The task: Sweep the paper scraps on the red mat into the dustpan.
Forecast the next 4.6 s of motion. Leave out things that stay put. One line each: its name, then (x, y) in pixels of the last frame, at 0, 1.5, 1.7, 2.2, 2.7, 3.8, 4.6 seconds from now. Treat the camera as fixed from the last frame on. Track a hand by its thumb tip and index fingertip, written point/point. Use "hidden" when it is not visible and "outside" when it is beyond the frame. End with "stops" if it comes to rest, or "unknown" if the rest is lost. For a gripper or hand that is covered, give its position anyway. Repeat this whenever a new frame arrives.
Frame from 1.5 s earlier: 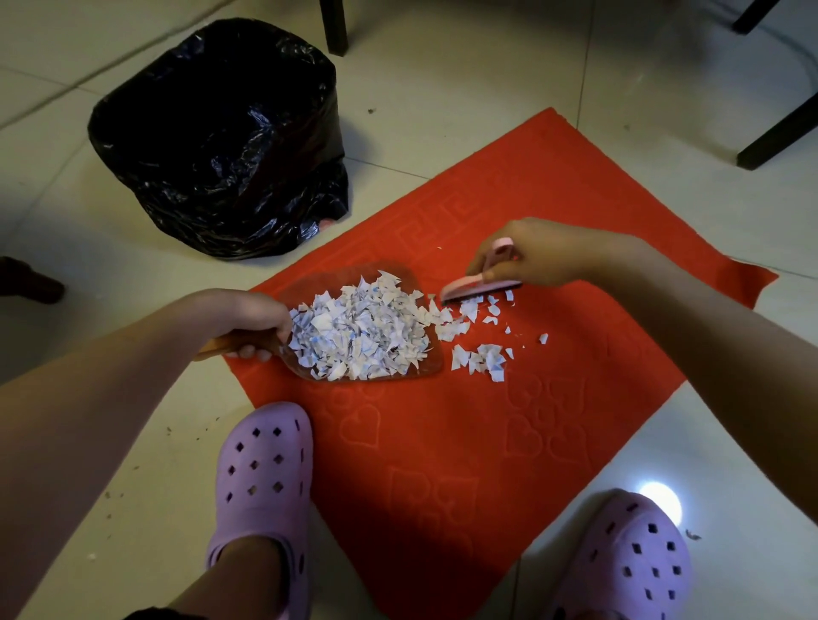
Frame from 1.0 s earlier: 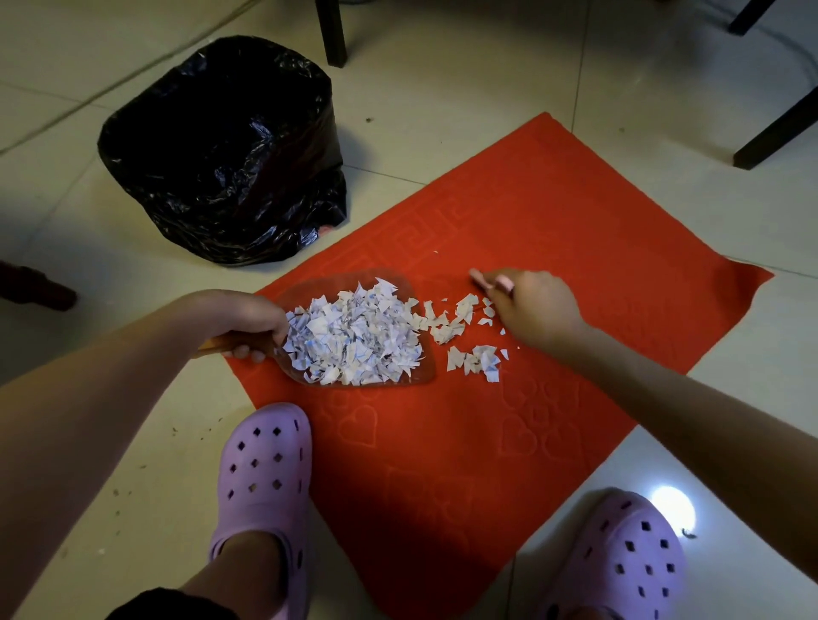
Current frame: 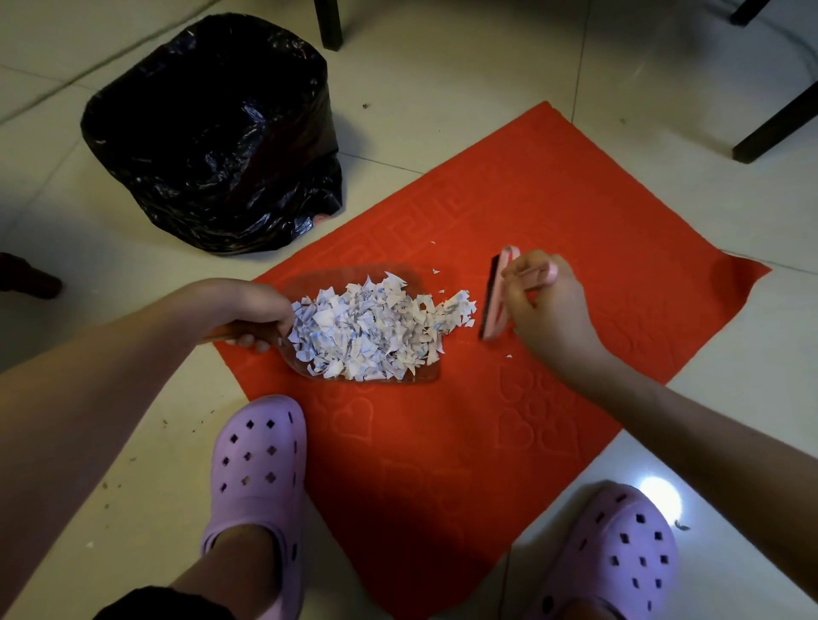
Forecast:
brown dustpan: (354, 327) (354, 324) (354, 324) (357, 324) (353, 323) (338, 320) (344, 318)
pink hand broom: (506, 289) (524, 248) (475, 283) (475, 294) (416, 291) (469, 228) (453, 257)
pile of white paper scraps: (366, 330) (364, 325) (364, 325) (366, 325) (356, 327) (343, 321) (347, 320)
right hand: (517, 275)/(509, 283) (524, 245)/(519, 226) (475, 276)/(465, 270) (478, 280)/(467, 270) (427, 282)/(409, 258) (475, 223)/(463, 217) (447, 257)/(450, 258)

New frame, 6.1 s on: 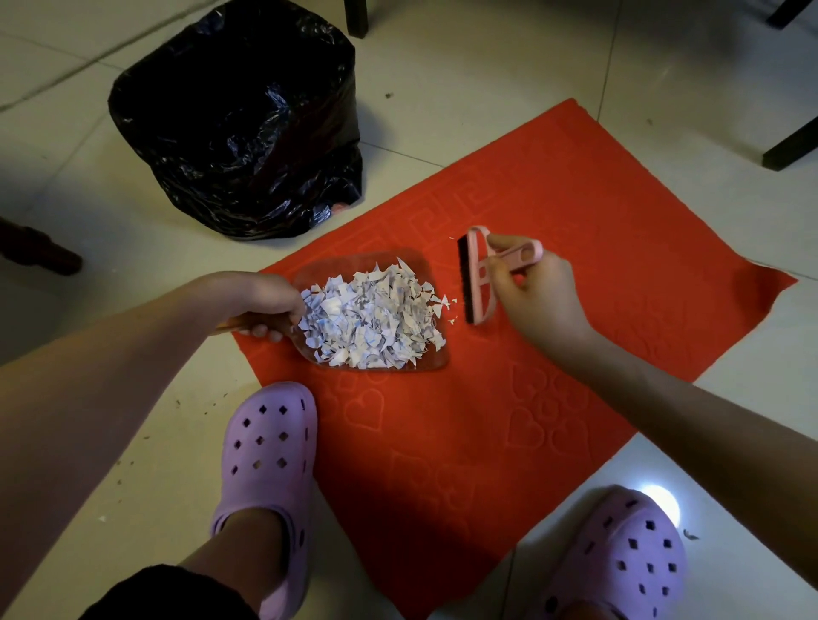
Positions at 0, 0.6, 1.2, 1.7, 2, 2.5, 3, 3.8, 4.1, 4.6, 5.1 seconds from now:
brown dustpan: (364, 313) (367, 311) (368, 304) (371, 298) stops
pink hand broom: (484, 271) (472, 268) (497, 277) (518, 270) (486, 256) (488, 239) (477, 236) (458, 221) (481, 228) (471, 237) (469, 235)
pile of white paper scraps: (372, 317) (371, 315) (372, 307) (376, 301) stops
left hand: (291, 320)/(287, 333) (296, 319)/(291, 333) (300, 312)/(296, 327) (304, 311)/(300, 324) stops
right hand: (497, 258)/(485, 241) (488, 255)/(473, 235) (510, 260)/(499, 249) (524, 251)/(512, 250) (508, 242)/(498, 224) (503, 224)/(492, 206) (484, 222)/(471, 216) (451, 214)/(475, 215) (475, 209)/(504, 222) (469, 207)/(490, 226) (468, 200)/(486, 226)

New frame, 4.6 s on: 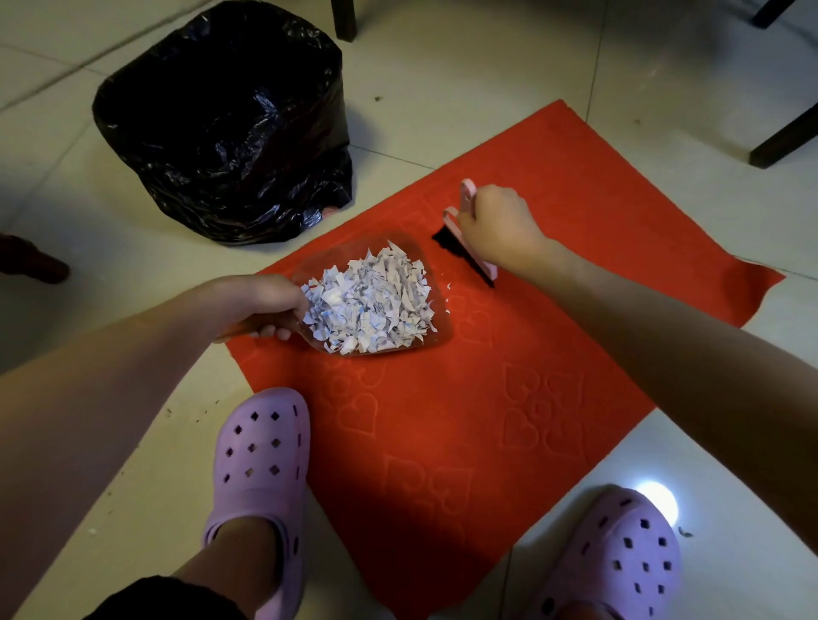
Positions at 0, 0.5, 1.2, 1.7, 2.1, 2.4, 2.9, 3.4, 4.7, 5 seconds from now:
brown dustpan: (366, 298) (366, 298) (365, 299) (365, 299) (365, 301) (361, 305) (358, 313) stops
pink hand broom: (461, 239) (459, 237) (464, 233) (463, 213) (487, 246) (466, 229) (493, 252) (496, 253) (467, 293) (484, 298)
pile of white paper scraps: (369, 300) (370, 300) (370, 301) (370, 301) (369, 303) (365, 308) (362, 319) stops
left hand: (298, 315)/(296, 330) (298, 316)/(295, 330) (299, 317)/(294, 331) (299, 317)/(294, 332) (296, 318)/(293, 332) (290, 317)/(284, 332) (285, 323)/(279, 338) (288, 323)/(285, 338) stops
right hand: (458, 209)/(480, 228) (457, 202)/(476, 228) (454, 203)/(469, 226) (464, 209)/(462, 206) (495, 241)/(479, 236) (462, 227)/(466, 231) (502, 247)/(488, 239) (498, 243)/(483, 242) (477, 276)/(462, 265) (485, 274)/(480, 294)

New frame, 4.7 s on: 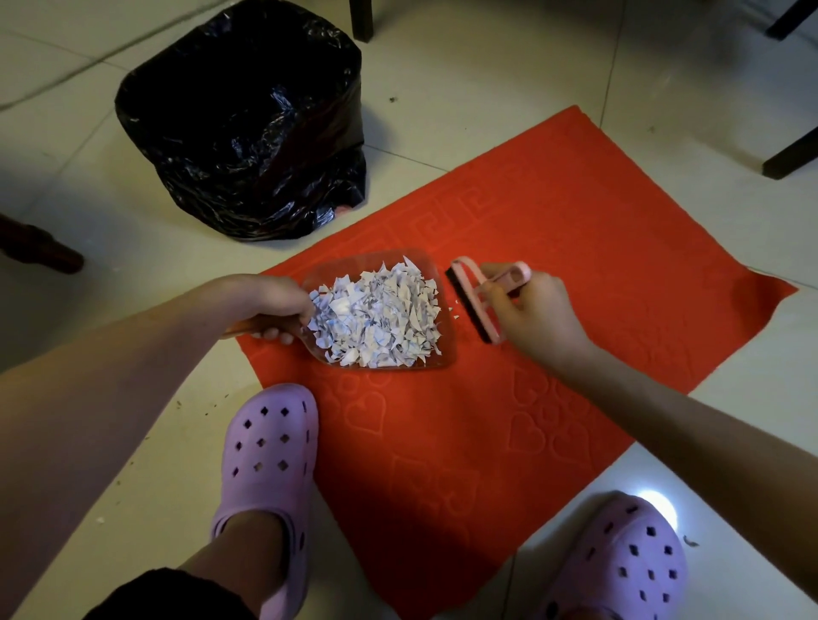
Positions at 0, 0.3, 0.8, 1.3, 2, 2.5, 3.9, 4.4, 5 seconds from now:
brown dustpan: (372, 312) (374, 313) (372, 315) (372, 313) (357, 309) (350, 310) (361, 306) (359, 307) (318, 309)
pink hand broom: (479, 295) (496, 301) (500, 283) (514, 279) (512, 297) (477, 296) (485, 279) (482, 281) (435, 268)
pile of white paper scraps: (376, 316) (376, 317) (375, 317) (375, 317) (361, 313) (354, 314) (365, 310) (363, 310) (323, 313)
left hand: (302, 319)/(298, 335) (301, 325)/(297, 339) (301, 326)/(296, 339) (300, 324)/(295, 339) (287, 321)/(281, 336) (279, 323)/(271, 339) (291, 320)/(285, 336) (290, 320)/(284, 335) (243, 331)/(239, 345)
right hand: (490, 279)/(475, 267) (498, 277)/(492, 296) (507, 250)/(502, 274) (520, 262)/(514, 259) (510, 269)/(506, 278) (483, 268)/(476, 274) (485, 274)/(486, 280) (476, 274)/(488, 295) (437, 272)/(434, 272)

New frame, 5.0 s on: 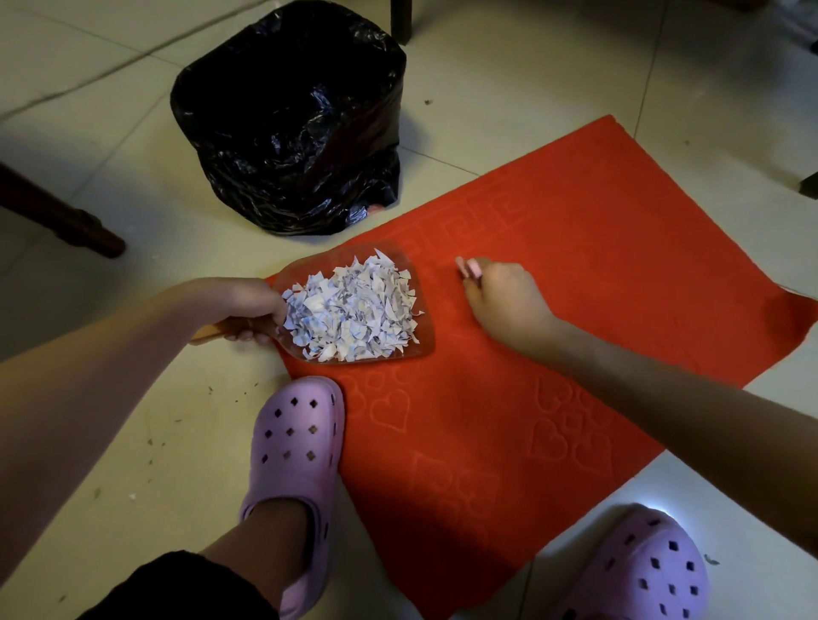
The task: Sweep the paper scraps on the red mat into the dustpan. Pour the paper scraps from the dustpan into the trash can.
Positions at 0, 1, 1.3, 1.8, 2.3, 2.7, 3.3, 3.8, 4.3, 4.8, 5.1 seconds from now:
brown dustpan: (349, 306) (345, 306) (360, 302) (381, 295) (384, 295) (385, 234) (292, 51) outside outside outside outside
pink hand broom: (468, 271) (479, 277) (504, 228) (530, 240) (545, 258) (542, 250) (490, 153) (421, 103) (433, 119) (440, 126) (455, 114)
pile of white paper scraps: (353, 309) (349, 310) (364, 306) (386, 298) (387, 299) (394, 236) (313, 64) outside (294, 55) (298, 78) (298, 78)
left hand: (276, 322)/(272, 336) (276, 323)/(269, 336) (288, 318)/(282, 332) (311, 309)/(308, 324) (315, 313)/(312, 327) (309, 276)/(312, 292) (246, 189)/(251, 203) (158, 49)/(170, 51) (207, 34)/outside (198, 66)/(177, 28) (241, 50)/(226, 91)
right hand: (471, 275)/(467, 275) (479, 274)/(467, 264) (508, 225)/(506, 226) (541, 225)/(532, 222) (565, 239)/(549, 240) (561, 221)/(546, 226) (515, 108)/(500, 104) (434, 59)/(423, 63) (454, 79)/(443, 79) (463, 86)/(452, 81) (483, 80)/(478, 79)

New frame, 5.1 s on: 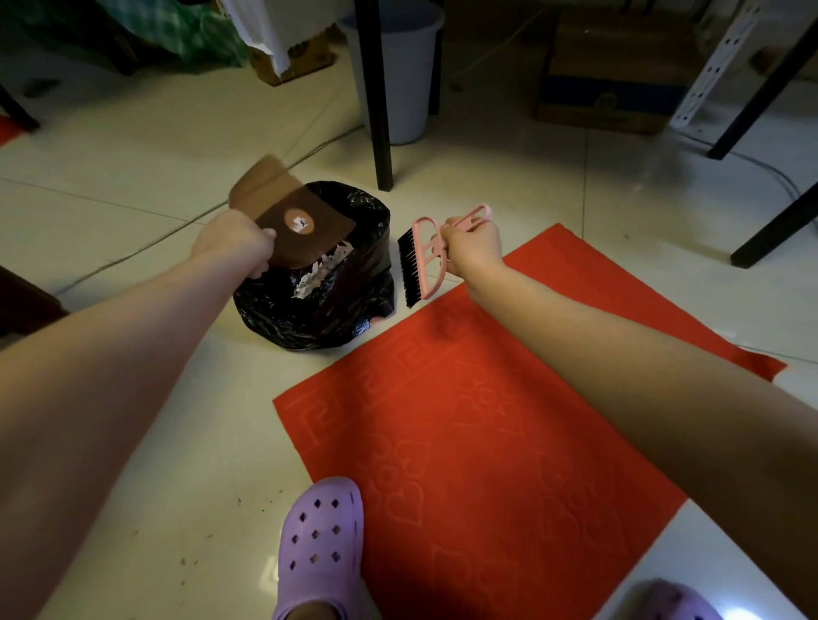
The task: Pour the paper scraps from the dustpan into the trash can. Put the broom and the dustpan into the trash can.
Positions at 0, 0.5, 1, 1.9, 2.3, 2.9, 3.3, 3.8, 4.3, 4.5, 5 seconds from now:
brown dustpan: (289, 217) (314, 248) (320, 249) (222, 312) (238, 318) stops
pink hand broom: (427, 257) (442, 272) (438, 286) (341, 258) (331, 214) (212, 291) (231, 314) (257, 311) stops
red mat: (505, 426) (505, 426) (505, 426) (505, 426) (505, 426) (505, 426) (505, 426) (505, 426) (547, 431) (555, 438) (579, 454)
trash can with black bag: (317, 271) (317, 271) (316, 268) (236, 319) stops
left hand: (273, 232)/(262, 259) (286, 258)/(289, 278) (343, 262)/(316, 255) (255, 354)/(241, 338) (328, 234)/(331, 235) (184, 305)/(169, 296) (221, 324)/(201, 319) (390, 385)/(389, 372) (473, 440)/(446, 387) (483, 433)/(463, 377) (482, 428)/(496, 361)
right hand: (445, 229)/(441, 231) (456, 243)/(458, 247) (454, 258)/(454, 261) (377, 251)/(372, 251) (330, 259)/(337, 247) (389, 321)/(387, 320) (418, 354)/(415, 359) (514, 452)/(488, 390) (548, 475)/(527, 391) (553, 486)/(544, 384) (559, 499)/(567, 416)

